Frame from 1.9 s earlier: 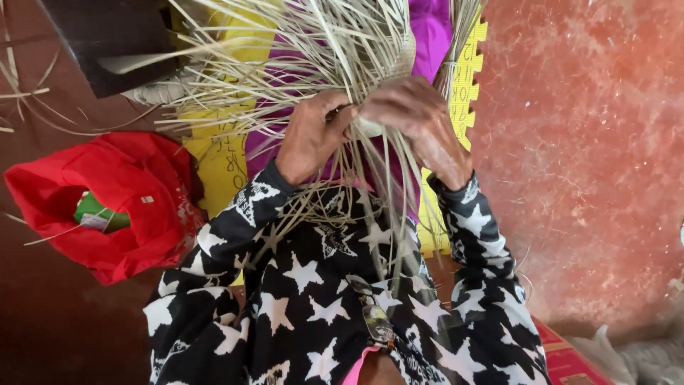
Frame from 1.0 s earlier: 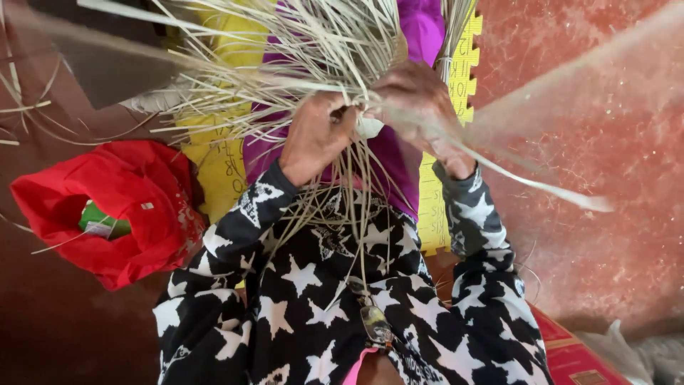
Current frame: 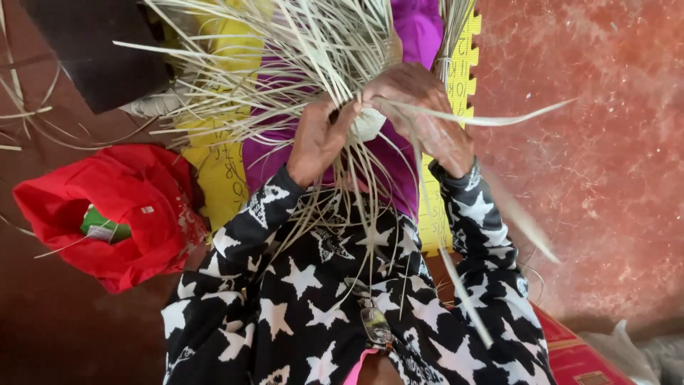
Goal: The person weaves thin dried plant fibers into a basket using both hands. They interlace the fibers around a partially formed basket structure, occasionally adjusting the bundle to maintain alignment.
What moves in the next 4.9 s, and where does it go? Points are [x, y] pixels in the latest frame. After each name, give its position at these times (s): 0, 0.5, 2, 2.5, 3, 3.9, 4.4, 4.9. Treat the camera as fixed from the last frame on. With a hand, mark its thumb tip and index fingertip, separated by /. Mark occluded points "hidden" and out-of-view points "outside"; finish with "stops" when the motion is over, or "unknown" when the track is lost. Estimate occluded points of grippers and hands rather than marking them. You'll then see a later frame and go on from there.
partially woven straw basket with loose fibers: [356, 66] [355, 68] [357, 72] [358, 73] [357, 76] [368, 83] [377, 83] [386, 78]
left hand: [359, 103]/[359, 118] [352, 98]/[359, 109] [370, 114]/[373, 105] [358, 111]/[352, 129] [368, 118]/[339, 137] [379, 118]/[380, 101] [391, 121]/[386, 111] [372, 112]/[368, 136]
right hand: [370, 91]/[370, 97] [374, 111]/[363, 107] [367, 94]/[369, 89] [372, 125]/[370, 117] [371, 91]/[370, 80] [377, 121]/[378, 106] [379, 119]/[391, 107] [446, 167]/[393, 123]

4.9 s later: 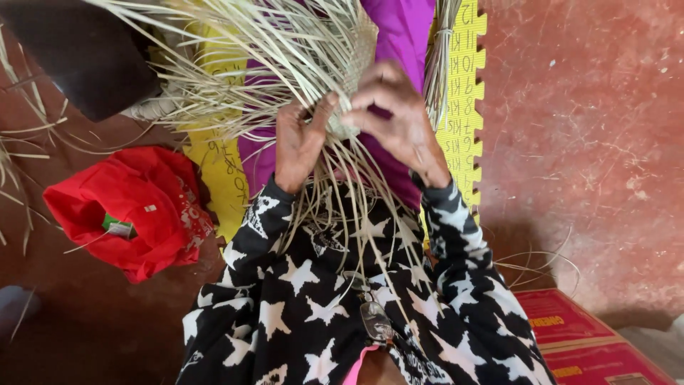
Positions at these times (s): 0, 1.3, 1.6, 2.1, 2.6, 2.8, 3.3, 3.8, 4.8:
partially woven straw basket with loose fibers: [337, 64] [326, 61] [327, 62] [325, 67] [325, 69] [324, 69] [324, 69] [312, 69] [318, 70]
left hand: [334, 101]/[336, 127] [337, 108]/[324, 101] [337, 104]/[333, 113] [326, 102]/[298, 124] [309, 125]/[313, 130] [307, 125]/[309, 137] [310, 124]/[317, 124] stops
right hand: [399, 158]/[343, 113] [349, 103]/[336, 100] [334, 110]/[337, 107] [343, 107]/[338, 89] [354, 109]/[331, 95] [347, 119]/[348, 98] [342, 132]/[329, 118] [319, 123]/[313, 111] [323, 111]/[324, 110]

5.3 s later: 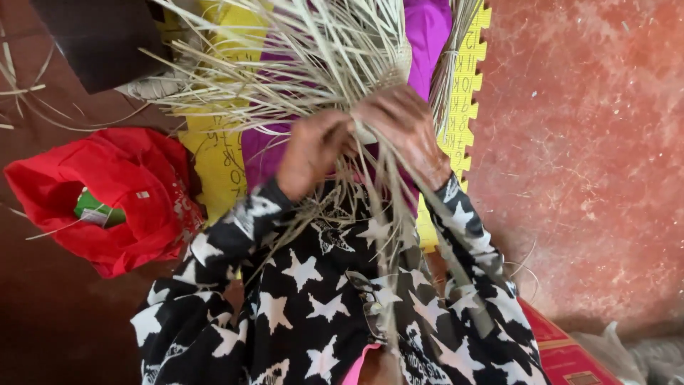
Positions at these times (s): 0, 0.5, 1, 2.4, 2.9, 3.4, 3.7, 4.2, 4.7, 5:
left hand: [344, 121]/[353, 121] [356, 121]/[364, 128] [359, 114]/[362, 118] [367, 110]/[369, 111] [373, 111]/[378, 99] [370, 110]/[378, 115] [364, 100]/[356, 125] [376, 113]/[373, 112] [367, 102]/[371, 87] [372, 110]/[375, 98]
right hand: [357, 115]/[353, 111] [370, 114]/[361, 106] [368, 110]/[367, 106] [383, 121]/[377, 103] [418, 155]/[395, 102] [387, 129]/[379, 112] [378, 119]/[374, 110] [385, 72]/[381, 66] [373, 95]/[367, 82] [366, 102]/[370, 95]

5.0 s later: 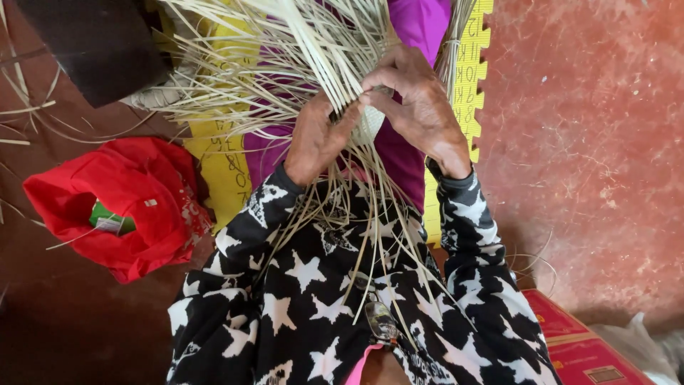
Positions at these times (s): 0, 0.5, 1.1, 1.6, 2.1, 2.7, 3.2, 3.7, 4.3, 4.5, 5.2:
partially woven straw basket with loose fibers: [351, 64] [349, 60] [337, 42] outside outside [353, 3] outside outside outside outside outside
left hand: [366, 105]/[369, 92] [347, 101]/[329, 124] [334, 59]/[297, 89] [373, 8]/[374, 1] [379, 43]/[350, 47] outside/[340, 12] [370, 29]/[322, 41] [378, 35]/[328, 43] [380, 44]/[334, 53] [384, 30]/[346, 49] [381, 33]/[336, 39]
right hand: [360, 97]/[363, 90] [382, 139]/[366, 108] [333, 132]/[343, 121] [294, 119]/[350, 56] [345, 85]/[328, 81] [340, 83]/[334, 70] [365, 72]/[349, 91] [376, 63]/[359, 44] [372, 62]/[372, 96] [363, 62]/[347, 57] [367, 68]/[365, 93]

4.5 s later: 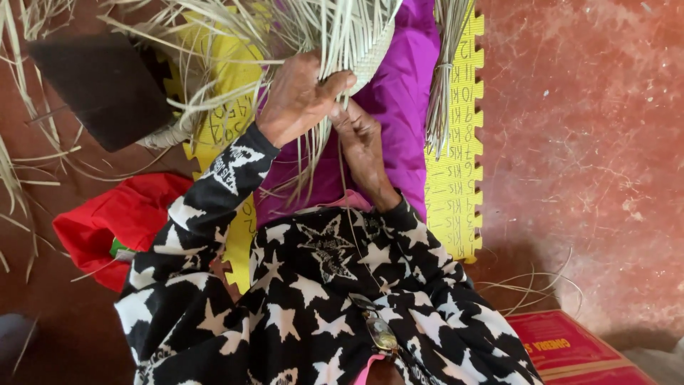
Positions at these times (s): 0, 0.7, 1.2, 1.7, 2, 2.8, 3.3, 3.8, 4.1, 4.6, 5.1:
partially woven straw basket with loose fibers: [342, 41] [345, 44] [340, 45] [319, 51] [319, 50] [321, 49] [329, 44] [337, 41] [336, 35] [329, 36] [316, 38]
left hand: [348, 78]/[321, 94] [354, 76]/[312, 85] [339, 80]/[299, 99] [298, 65]/[259, 90] [310, 78]/[263, 93] [337, 85]/[323, 92] [358, 83]/[349, 82] [362, 78]/[351, 85] [372, 71]/[334, 81] [351, 52]/[313, 65] [285, 53]/[292, 55]
right hand: [331, 108]/[316, 104] [336, 113]/[339, 133] [322, 124]/[335, 148] [326, 119]/[305, 117] [309, 120]/[305, 104] [319, 126]/[321, 112] [364, 118]/[362, 85] [368, 94]/[369, 88] [381, 114]/[386, 102] [367, 74]/[362, 73] [331, 86]/[332, 72]

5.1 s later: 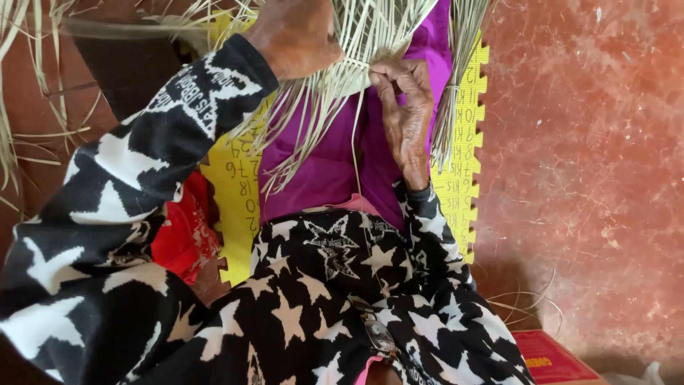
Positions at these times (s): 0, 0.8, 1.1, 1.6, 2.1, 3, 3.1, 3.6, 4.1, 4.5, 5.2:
partially woven straw basket with loose fibers: [361, 37] [360, 32] [358, 49] [366, 59] [387, 42] [381, 64] [385, 70] stops
left hand: [328, 49]/[333, 52] [343, 50]/[334, 70] [320, 79]/[323, 88] [342, 108]/[349, 106] [369, 50]/[377, 63] [356, 122]/[363, 119] [357, 123]/[361, 122] [357, 128]/[366, 124] [354, 129]/[363, 128] [359, 131]/[365, 129] [361, 127]/[373, 121]
right hand: [369, 83]/[376, 68] [371, 91]/[395, 41] [355, 103]/[381, 53] [394, 83]/[429, 35] [416, 107]/[412, 106] [393, 115]/[386, 99] [389, 119]/[381, 106] [377, 111]/[366, 115] [397, 106]/[388, 98] [380, 126]/[375, 115] [372, 106]/[371, 112]

